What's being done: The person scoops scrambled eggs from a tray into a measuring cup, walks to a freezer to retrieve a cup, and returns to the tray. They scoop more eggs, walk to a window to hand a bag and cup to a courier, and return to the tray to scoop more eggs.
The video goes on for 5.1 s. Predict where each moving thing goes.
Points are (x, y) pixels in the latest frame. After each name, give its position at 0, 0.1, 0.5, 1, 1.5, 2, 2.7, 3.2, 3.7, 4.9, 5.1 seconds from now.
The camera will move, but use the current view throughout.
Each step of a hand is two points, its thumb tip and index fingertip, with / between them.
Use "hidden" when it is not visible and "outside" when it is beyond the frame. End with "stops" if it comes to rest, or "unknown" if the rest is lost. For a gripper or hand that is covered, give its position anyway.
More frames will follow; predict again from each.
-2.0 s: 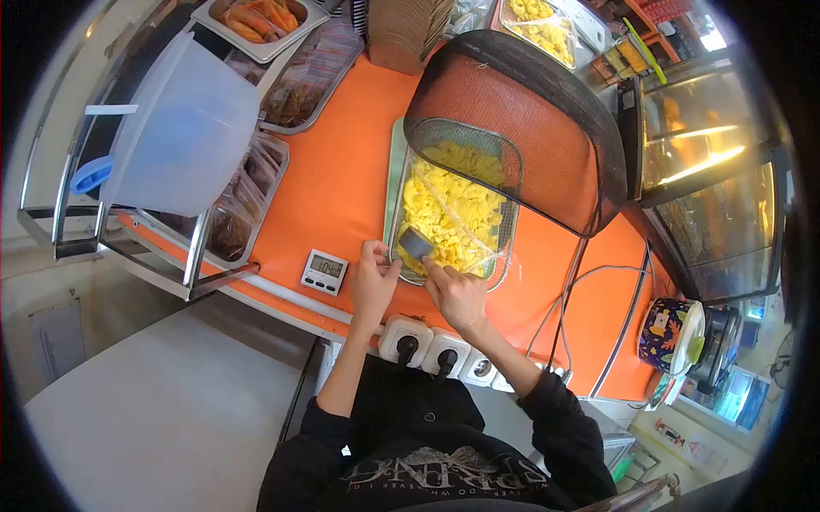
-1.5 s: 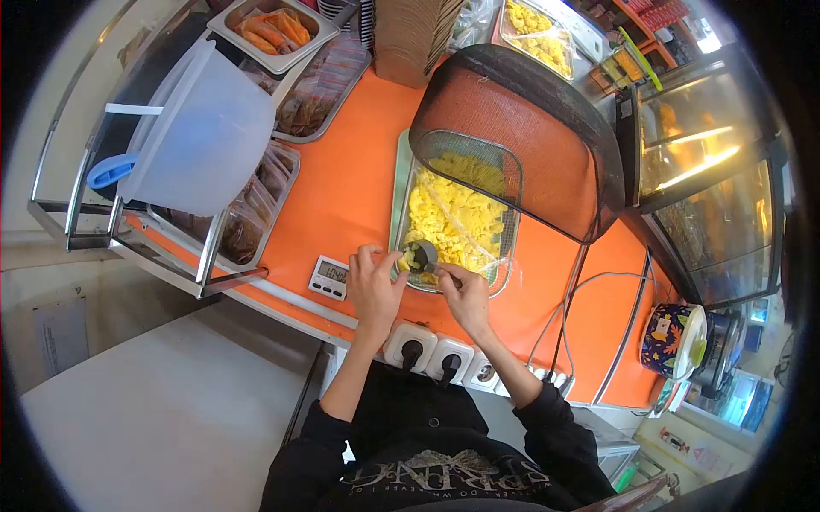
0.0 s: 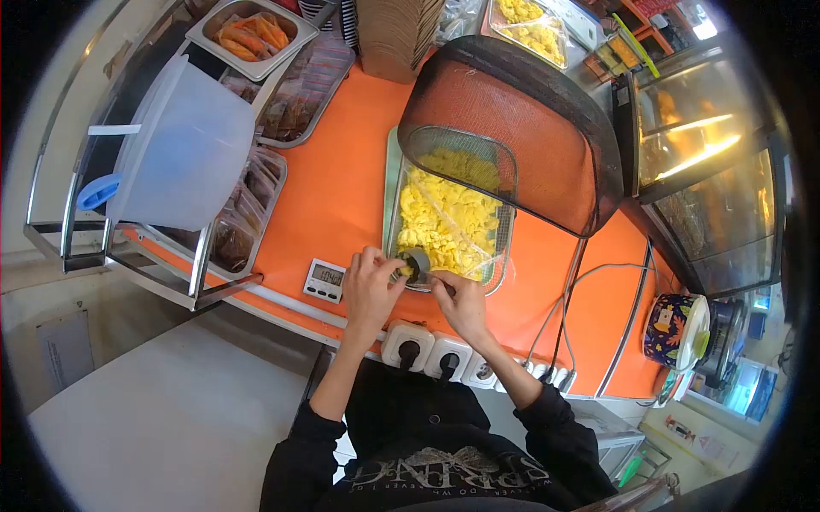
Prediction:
gray measuring cup: (414, 266) (417, 266) (423, 263) (433, 243) (433, 243) (433, 242) (459, 278) (557, 19) outside hidden hidden
piece of scrambled egg: (405, 270) (407, 271) (410, 276) (482, 443) hidden hidden hidden hidden hidden hidden hidden
left hand: (402, 276)/(399, 262) (403, 278)/(403, 264) (408, 276)/(406, 265) (472, 438)/(478, 417) unknown
right hand: (437, 278)/(434, 271) (440, 277)/(437, 270) (446, 276)/(443, 266) (478, 304)/(487, 278) (512, 281)/(521, 267) (440, 278)/(451, 274) (468, 315)/(466, 313) (562, 54)/(564, 63) (586, 101)/(588, 94) (424, 328)/(424, 320) (424, 337)/(426, 328)

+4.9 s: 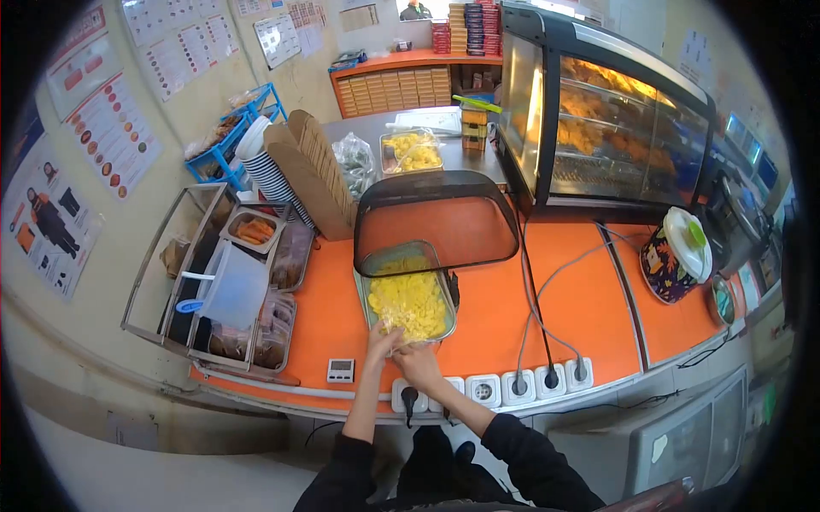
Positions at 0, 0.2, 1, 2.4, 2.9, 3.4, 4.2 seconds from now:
black mesh food cover: (437, 223) (437, 223) (433, 228) hidden hidden (479, 265) (479, 265)
left hand: (399, 323)/(387, 319) (393, 327)/(389, 331) (367, 339)/(371, 342) outside unknown
right hand: (398, 359)/(397, 355) (400, 365)/(400, 360) (519, 252)/(499, 249) outside unknown

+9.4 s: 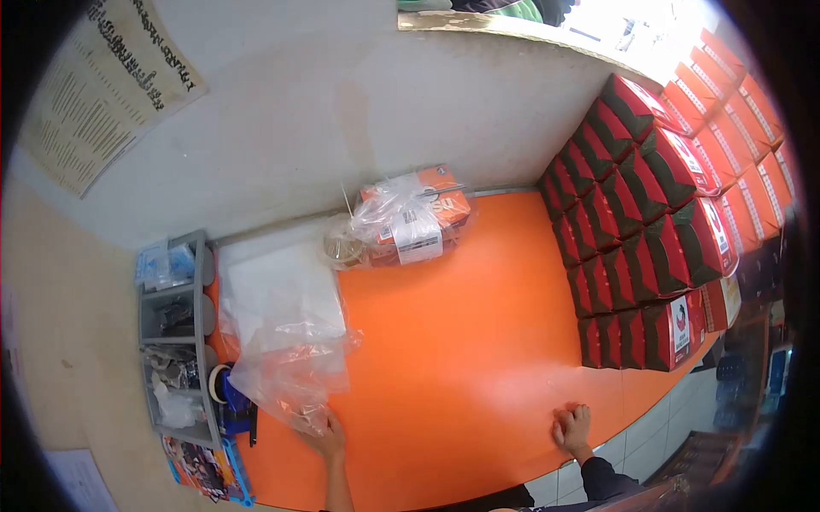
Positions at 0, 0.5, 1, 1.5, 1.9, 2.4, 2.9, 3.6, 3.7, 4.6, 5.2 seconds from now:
plastic bag with food boxes: (410, 218) (410, 218) (404, 218) (432, 259) (593, 236) outside outside (588, 0) (588, 0) (588, 0) hidden
plastic cup of yellow drink: (342, 246) (342, 246) (339, 248) (355, 293) (432, 239) outside outside outside outside outside hidden
left hand: (326, 406)/(295, 403) (327, 416)/(300, 415) (356, 258)/(305, 229) (384, 300)/(317, 272) (514, 287)/(349, 155) outside outside (571, 247)/(528, 168) (520, 283)/(481, 227) (230, 380)/(209, 361) outside
right hand: (556, 420)/(558, 411) (557, 396)/(564, 386) (420, 210)/(417, 170) (439, 256)/(435, 240) (684, 219)/(690, 178) unknown

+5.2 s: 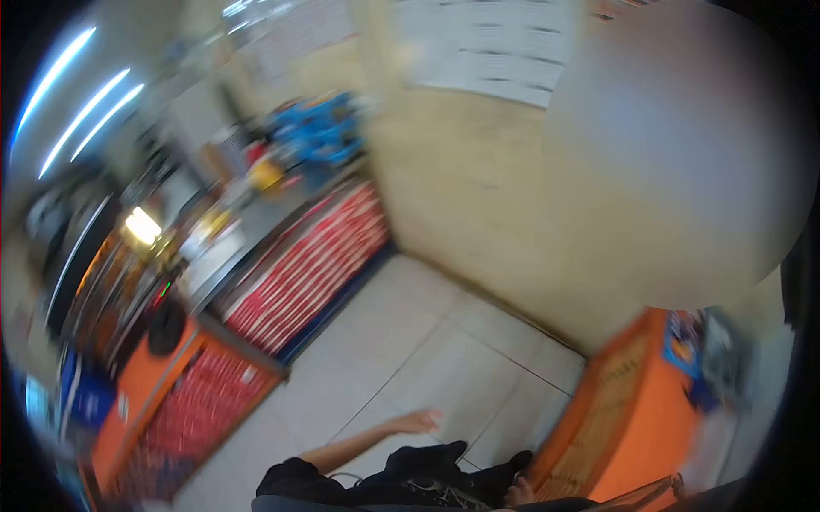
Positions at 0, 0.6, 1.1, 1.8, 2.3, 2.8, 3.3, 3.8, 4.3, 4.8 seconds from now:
left hand: (434, 428)/(441, 412) (286, 339)/(282, 336) (247, 280)/(243, 281) (200, 245)/(196, 245) (199, 230)/(195, 231) stops
right hand: (513, 483)/(514, 474) (433, 357)/(434, 345) (295, 213)/(294, 210) (209, 208)/(209, 206) (215, 201)/(213, 202) (211, 208)/(208, 207) stops

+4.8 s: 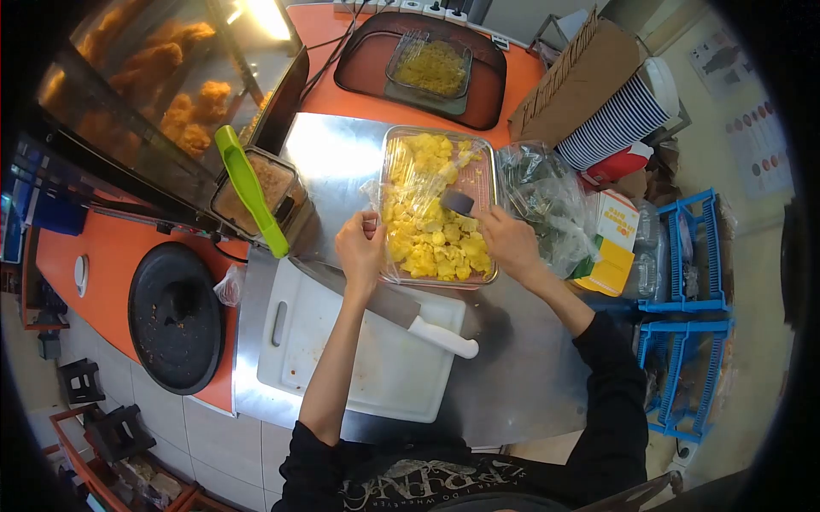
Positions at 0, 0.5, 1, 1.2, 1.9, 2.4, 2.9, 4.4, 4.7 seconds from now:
gray measuring cup: (457, 202) (434, 221) (441, 212) (435, 216) (420, 224) (422, 224) (426, 227) (434, 237) (453, 231)
piece of scrambled egg: hidden hidden hidden hidden hidden (411, 230) (419, 230) hidden (414, 283)
left hand: (382, 222)/(374, 212) (398, 232)/(390, 223) (392, 230)/(388, 212) (389, 230)/(388, 212) (402, 233)/(401, 225) (402, 228)/(403, 222) (403, 232)/(406, 224) (376, 223)/(420, 206) (385, 227)/(431, 205)
right hand: (484, 229)/(475, 214) (452, 240)/(454, 242) (470, 232)/(465, 219) (456, 241)/(452, 228) (432, 255)/(437, 249) (437, 249)/(435, 237) (445, 246)/(442, 237) (479, 283)/(472, 261) (489, 289)/(483, 266)

